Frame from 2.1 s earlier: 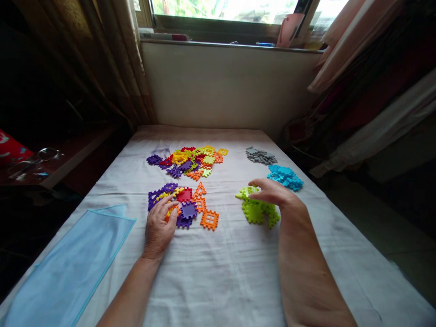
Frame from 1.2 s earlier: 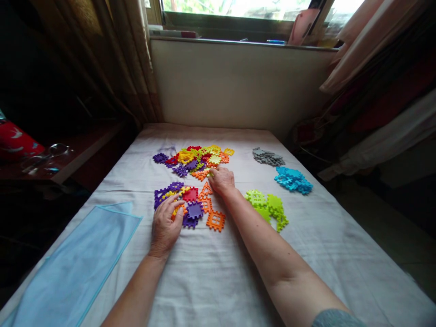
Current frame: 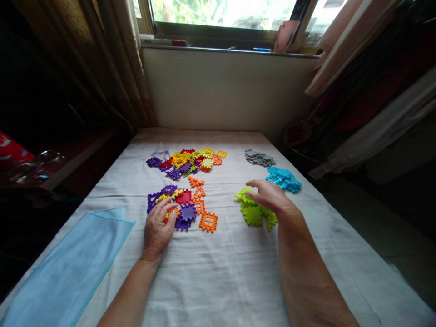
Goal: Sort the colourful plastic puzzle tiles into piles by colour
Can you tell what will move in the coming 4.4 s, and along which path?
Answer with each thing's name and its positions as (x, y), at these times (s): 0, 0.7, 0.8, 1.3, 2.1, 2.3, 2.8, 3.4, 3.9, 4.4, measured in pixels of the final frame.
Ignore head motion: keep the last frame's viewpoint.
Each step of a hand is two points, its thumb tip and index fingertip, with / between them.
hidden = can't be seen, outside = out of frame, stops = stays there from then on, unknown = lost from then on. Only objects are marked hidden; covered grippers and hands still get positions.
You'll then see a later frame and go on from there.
lime green square tile: (207, 163) (206, 163) (206, 165) (249, 183) (250, 196) stops
purple puzzle tiles: (174, 174) (174, 174) (174, 174) (174, 174) (174, 174) (174, 174) hidden hidden hidden (162, 179)
left hand: (174, 210)/(177, 206) (173, 210)/(177, 206) (173, 210)/(177, 206) (174, 210)/(177, 206) (173, 211)/(177, 206) (175, 202)/(179, 198) (191, 177)/(190, 168) (184, 170)/(185, 165) (186, 174)/(183, 172) (192, 169)/(192, 169)
right hand: (248, 193)/(246, 186) (205, 169)/(208, 165) (207, 170)/(210, 165) (249, 190)/(248, 179) (222, 207)/(217, 201) (210, 207)/(205, 205) (214, 204)/(208, 205) stops

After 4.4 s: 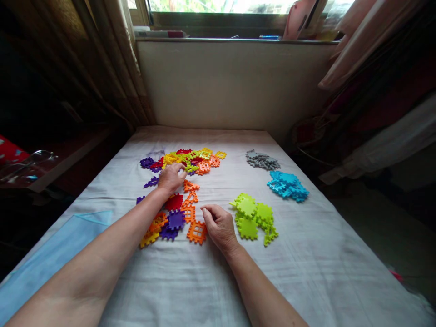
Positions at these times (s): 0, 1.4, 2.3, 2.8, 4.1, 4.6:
lime green openwork tile: (183, 173) (230, 208) stops
lime green openwork tile: hidden (191, 155) (191, 155) (193, 153) (235, 195) (235, 195)
purple puzzle tiles: (152, 183) hidden (161, 178) stops
left hand: (186, 172)/(186, 172) (181, 160)/(185, 153) (231, 200)/(226, 199) (194, 159)/(192, 153) (212, 166)/(214, 160) (201, 157)/(203, 157)
right hand: (205, 210)/(199, 215) (279, 188)/(272, 195) (278, 187)/(272, 194) stops

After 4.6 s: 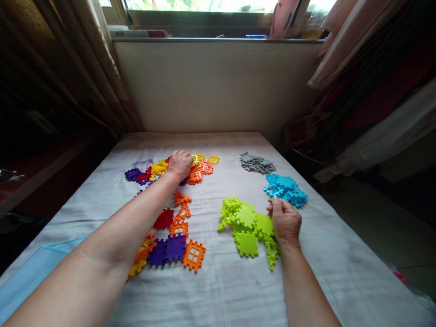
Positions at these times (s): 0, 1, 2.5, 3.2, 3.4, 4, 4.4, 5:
lime green openwork tile: (194, 161) (232, 208) hidden hidden hidden hidden hidden hidden
pile of lime green tiles: (250, 228) (250, 228) (250, 228) (244, 227) (243, 224) (238, 213) (235, 206) (231, 187)
left hand: (192, 165)/(195, 165) (171, 166)/(173, 160) (242, 233)/(239, 209) (190, 256)/(197, 244) (184, 254)/(192, 242) (183, 254)/(192, 243) (185, 253)/(192, 239) (186, 222)/(192, 212)
right hand: (273, 195)/(267, 202) (273, 195)/(267, 202) (275, 195)/(266, 201) (263, 224)/(264, 206) (242, 244)/(254, 215) (225, 229)/(238, 204) (222, 218)/(236, 197) (218, 195)/(232, 179)

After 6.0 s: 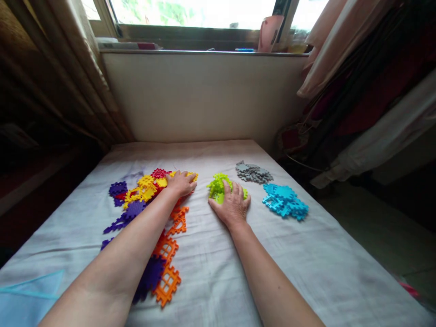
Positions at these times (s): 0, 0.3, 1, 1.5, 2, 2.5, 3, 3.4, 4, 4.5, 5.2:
pile of lime green tiles: (224, 189) (217, 176) (212, 170) (215, 175) stops
pile of mixed-colour tiles: (154, 186) (149, 197) (152, 201) (155, 204) (147, 227) (151, 227) (145, 243) (135, 258) stops
orange triangular tile: (179, 224) (179, 224) (179, 224) (179, 224) (179, 224) (179, 224) (179, 224) (188, 249) (202, 289) (223, 272) (247, 275)
orange square window tile: (167, 285) (167, 285) (167, 285) (167, 285) (167, 285) (167, 285) (167, 285) (167, 285) (167, 285) (167, 285) outside
left hand: (195, 182)/(196, 176) (190, 195)/(190, 189) unknown
right hand: (212, 198)/(224, 182) (206, 184)/(216, 171) (202, 176)/(209, 165) (184, 191)/(184, 182) (166, 207)/(167, 205) (157, 189)/(162, 183) (192, 227)/(190, 222) (200, 290)/(194, 281) (207, 290)/(206, 263) (223, 273)/(222, 250) outside/(191, 318)

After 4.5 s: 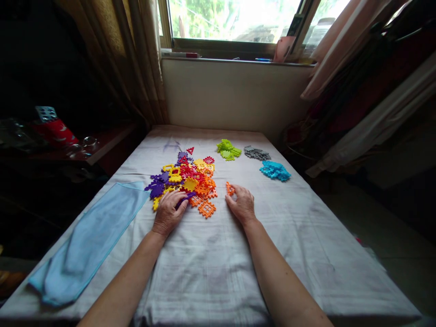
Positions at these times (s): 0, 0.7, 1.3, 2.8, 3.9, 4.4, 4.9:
orange triangular tile: (230, 189) (243, 188) (243, 188) hidden hidden hidden hidden
orange square window tile: (206, 209) (206, 209) (215, 203) (242, 190) stops
orange openwork tile: hidden hidden (210, 186) (212, 183) (239, 181) (239, 181) hidden
orange square tile: hidden (203, 190) (203, 190) (203, 190) (203, 190) (204, 192) (239, 183)
left hand: (186, 200)/(188, 198) (173, 193)/(174, 189) (174, 197)/(178, 190) (176, 199)/(179, 194) (176, 198)/(179, 194) (176, 198)/(178, 194) (171, 194)/(172, 192)
right hand: (229, 196)/(229, 186) (207, 210)/(211, 206) (214, 207)/(216, 200) (215, 184)/(213, 183) (219, 186)/(219, 185) (202, 197)/(205, 185) (236, 186)/(242, 178)

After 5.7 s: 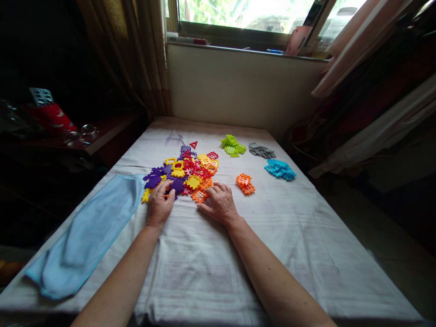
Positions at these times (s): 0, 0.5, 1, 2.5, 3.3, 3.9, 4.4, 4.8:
orange square openwork tile: (200, 196) (207, 190) (255, 182) hidden (253, 184) stops
orange triangular tile: (215, 189) (215, 189) (215, 189) (244, 181) (242, 180) (242, 180) hidden hidden
orange puzzle tile: (206, 183) (206, 183) (206, 183) (206, 183) (206, 183) (204, 189) (235, 179) (236, 179)
left hand: (172, 190)/(173, 182) (172, 190)/(174, 183) (173, 191)/(175, 185) (173, 191)/(176, 186) (195, 200)/(198, 189) (194, 197)/(194, 186) (191, 198)/(192, 189) (190, 198)/(191, 188)
right hand: (198, 204)/(203, 194) (207, 197)/(209, 188) (253, 184)/(259, 182) (241, 184)/(250, 177) (209, 191)/(211, 182) (204, 195)/(206, 187) (235, 183)/(238, 176) (230, 185)/(229, 179)

